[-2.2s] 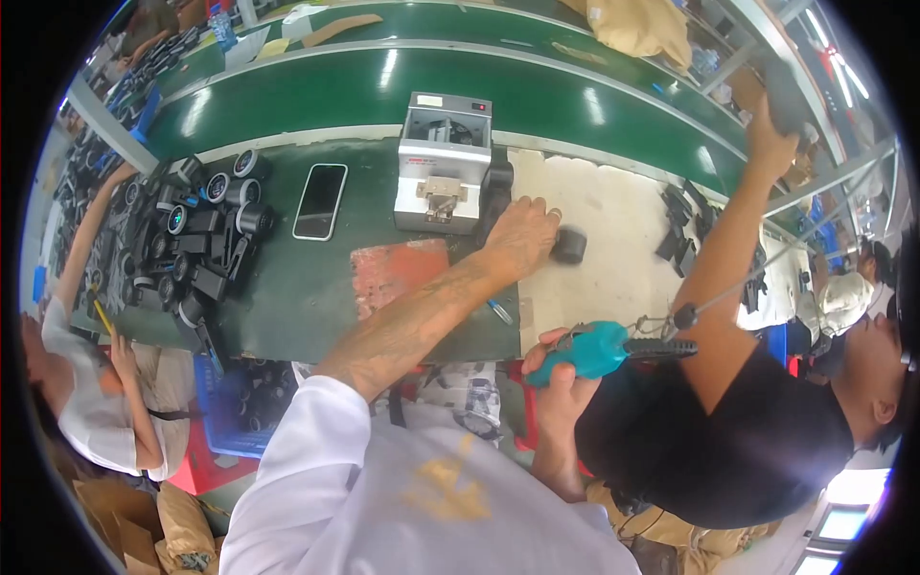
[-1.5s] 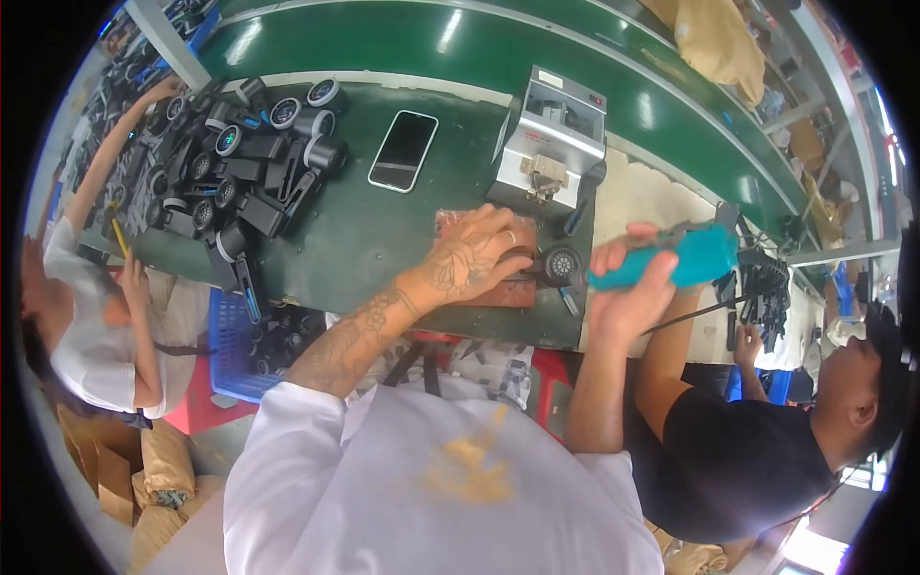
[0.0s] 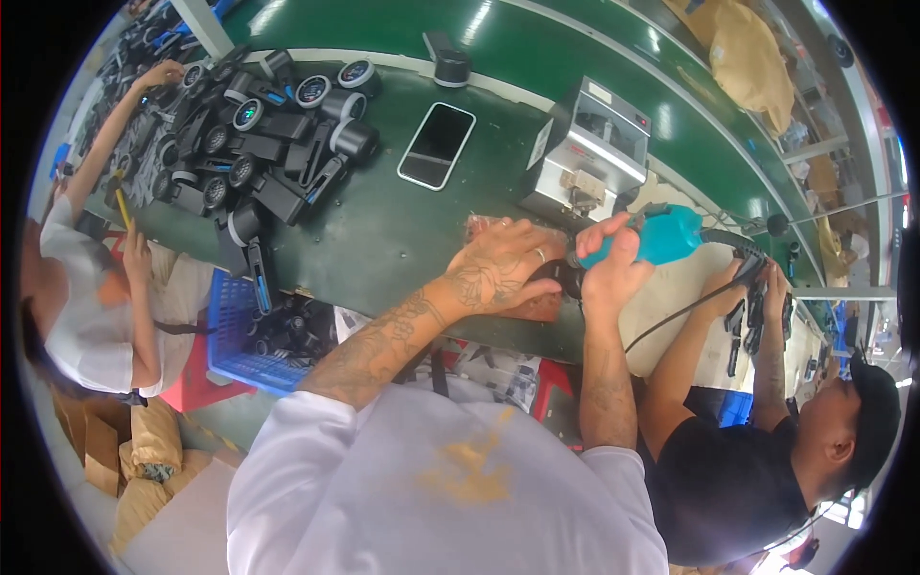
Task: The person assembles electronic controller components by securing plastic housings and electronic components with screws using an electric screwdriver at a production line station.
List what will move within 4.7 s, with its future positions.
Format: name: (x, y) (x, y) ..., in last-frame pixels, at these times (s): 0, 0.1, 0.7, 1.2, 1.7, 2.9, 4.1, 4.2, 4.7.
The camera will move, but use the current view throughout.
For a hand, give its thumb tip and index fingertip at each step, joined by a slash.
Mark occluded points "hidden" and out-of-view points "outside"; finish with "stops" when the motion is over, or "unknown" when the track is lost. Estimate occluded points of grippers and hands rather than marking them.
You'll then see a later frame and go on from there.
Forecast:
teal electric screwdriver: (644, 239) (645, 239) (654, 178) (658, 266) (646, 267) (678, 360) (644, 359) (642, 358) (638, 340)
black handheld fan: (558, 275) (558, 276) (566, 276) (564, 275) (558, 277) (258, 27) hidden hidden hidden
black handheld fan with grey rim: (447, 60) (447, 60) (447, 60) (447, 60) (447, 60) (478, 35) (455, 300) (457, 297) (462, 292)
left hand: (552, 288)/(554, 252) (552, 288)/(554, 252) (548, 276)/(560, 250) (545, 278)/(553, 253) (546, 280)/(558, 252) (436, 57)/(449, 36) (447, 297)/(480, 305) (447, 297)/(480, 308) (474, 318)/(484, 314)
right hand: (629, 227)/(607, 224) (631, 227)/(609, 223) (638, 164)/(619, 165) (645, 255)/(618, 236) (633, 253)/(609, 250) (657, 367)/(639, 335) (638, 351)/(621, 320) (637, 350)/(620, 319) (677, 362)/(632, 290)

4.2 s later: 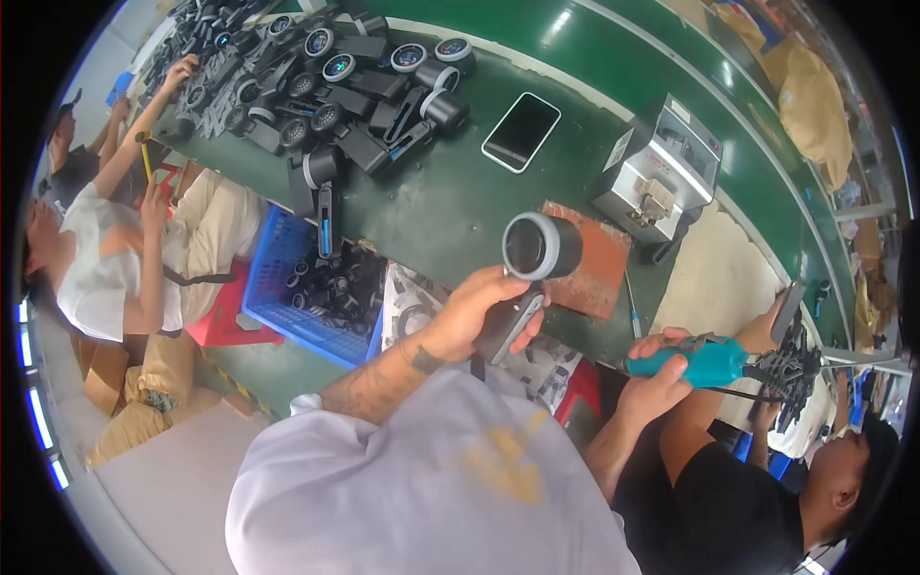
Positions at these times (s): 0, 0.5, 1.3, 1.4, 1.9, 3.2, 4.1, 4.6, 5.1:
teal electric screwdriver: (690, 365) (690, 351) (692, 389) (691, 381) (692, 332) (688, 278) (674, 270) stops
black handheld fan with grey rim: (533, 270) (534, 269) (572, 315) (571, 317) (555, 300) (711, 112) (612, 9) (617, 30) (610, 25)
left hand: (518, 272)/(544, 291) (538, 299)/(545, 299) (561, 332)/(587, 331) (560, 332)/(586, 331) (540, 318)/(569, 315) (701, 179)/(703, 185) (630, 70)/(633, 99) (629, 91)/(632, 119) (627, 86)/(631, 110)
right hand: (683, 360)/(670, 330) (717, 379)/(686, 304) (727, 420)/(684, 329) (725, 424)/(686, 324) (735, 363)/(710, 301) (760, 355)/(739, 343) unknown

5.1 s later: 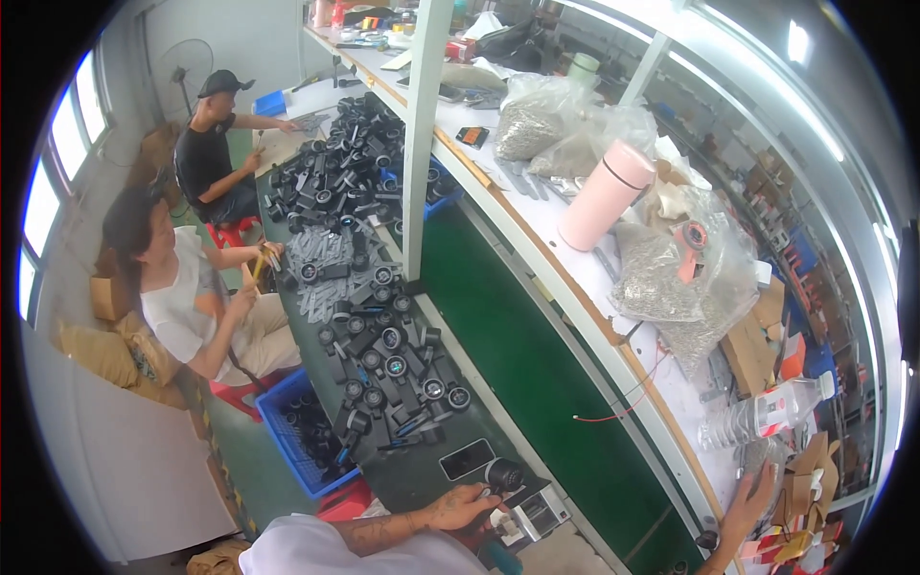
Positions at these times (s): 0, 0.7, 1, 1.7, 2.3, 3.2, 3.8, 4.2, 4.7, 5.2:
black handheld fan with grey rim: (500, 479) (499, 479) (495, 486) (465, 462) (421, 479) (415, 395) (408, 384) (403, 380) (417, 389) (414, 383)
clear plastic bag of metal pins: (535, 119) (535, 119) (535, 119) (535, 119) (535, 119) (535, 119) (556, 136) (555, 140) (543, 131) (532, 125)
left hand: (496, 498)/(502, 499) (488, 496)/(501, 496) (488, 505)/(499, 504) (466, 483)/(482, 473) (421, 500)/(435, 497) (411, 418)/(426, 420) (404, 408)/(418, 408) (398, 401)/(412, 399) (410, 412)/(422, 412) (409, 408)/(422, 407)
right hand: (750, 479)/(768, 464) (778, 515)/(780, 503) (775, 510)/(777, 502) unknown

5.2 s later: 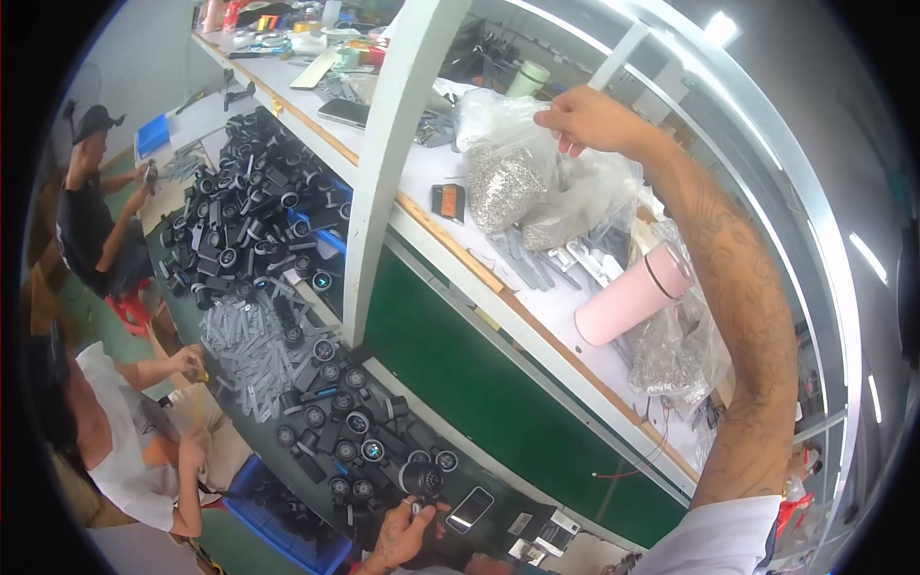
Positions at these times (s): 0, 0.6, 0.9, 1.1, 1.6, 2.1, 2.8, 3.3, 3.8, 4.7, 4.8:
black handheld fan with grey rim: (420, 483) (424, 482) (428, 476) (432, 471) (436, 468) (436, 463) (441, 465) (438, 461) (452, 464) (454, 473) (458, 478)
clear plastic bag of metal pins: (510, 175) (509, 179) (509, 179) (509, 179) (509, 179) (504, 185) (501, 181) (508, 182) (535, 191) (507, 180) (507, 180)
left hand: (428, 511)/(438, 503) (434, 507)/(442, 498) (436, 504)/(444, 504) (442, 500)/(449, 497) (449, 496)/(451, 495) (451, 490)/(452, 493) (452, 489)/(457, 494) (452, 487)/(451, 493) (455, 487)/(457, 492) (459, 499)/(470, 495) (461, 506)/(472, 503)
right hand: (538, 115)/(561, 135) (599, 142)/(602, 151) (626, 202)/(607, 186) (616, 179)/(629, 160) (600, 138)/(601, 130) (564, 175)/(556, 169) (584, 174)/(554, 163) (560, 158)/(548, 158) (563, 158)/(543, 150) (619, 136)/(619, 138) (644, 158)/(643, 161)

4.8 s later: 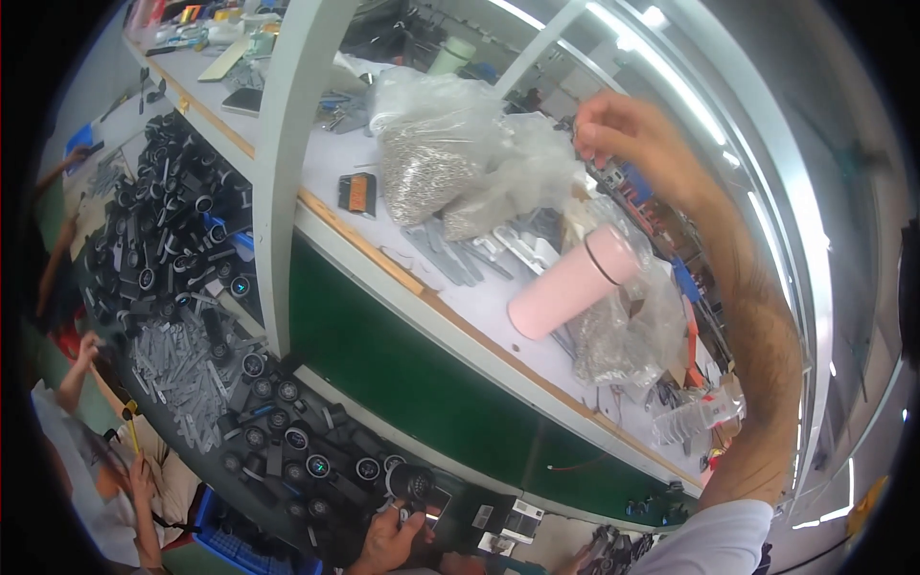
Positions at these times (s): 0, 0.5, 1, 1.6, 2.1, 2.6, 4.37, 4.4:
black handheld fan with grey rim: (410, 489) (438, 520) (456, 530) (465, 518) (462, 493) (416, 518) outside outside
small metal pin: (575, 132) (619, 309) (628, 413) (637, 411) (575, 495) (488, 516) hidden hidden
left hand: (419, 518)/(429, 512) (445, 543)/(455, 536) (462, 552)/(470, 545) (472, 542)/(477, 530) (506, 521)/(493, 486) (484, 527)/(461, 495) outside outside
right hand: (587, 132)/(584, 135) (633, 377)/(638, 375) (635, 417)/(634, 412) (639, 417)/(636, 414) (580, 492)/(568, 494) (498, 511)/(487, 512) (536, 568)/(535, 547) (537, 568)/(537, 548)

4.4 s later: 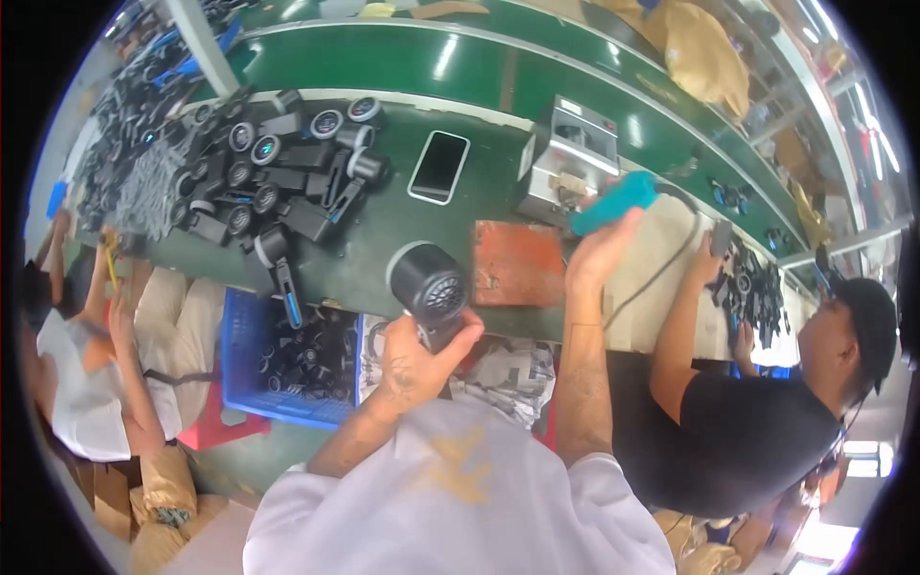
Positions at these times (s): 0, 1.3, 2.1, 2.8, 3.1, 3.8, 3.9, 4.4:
teal electric screwdriver: (612, 204) (606, 307) (620, 339) (613, 347) (609, 342) (618, 364) stops
black handheld fan with grey rim: (431, 292) (509, 305) (497, 288) (510, 291) (513, 290) (522, 295) stops
left hand: (468, 334)/(457, 295) (509, 338)/(496, 315) (497, 315)/(515, 300) (512, 335)/(513, 307) (520, 340)/(506, 314) (524, 352)/(511, 320) stops
right hand: (643, 211)/(628, 183) (634, 326)/(607, 279) (661, 416)/(639, 308) (650, 428)/(628, 328) (647, 421)/(624, 322) (648, 441)/(623, 360) stops

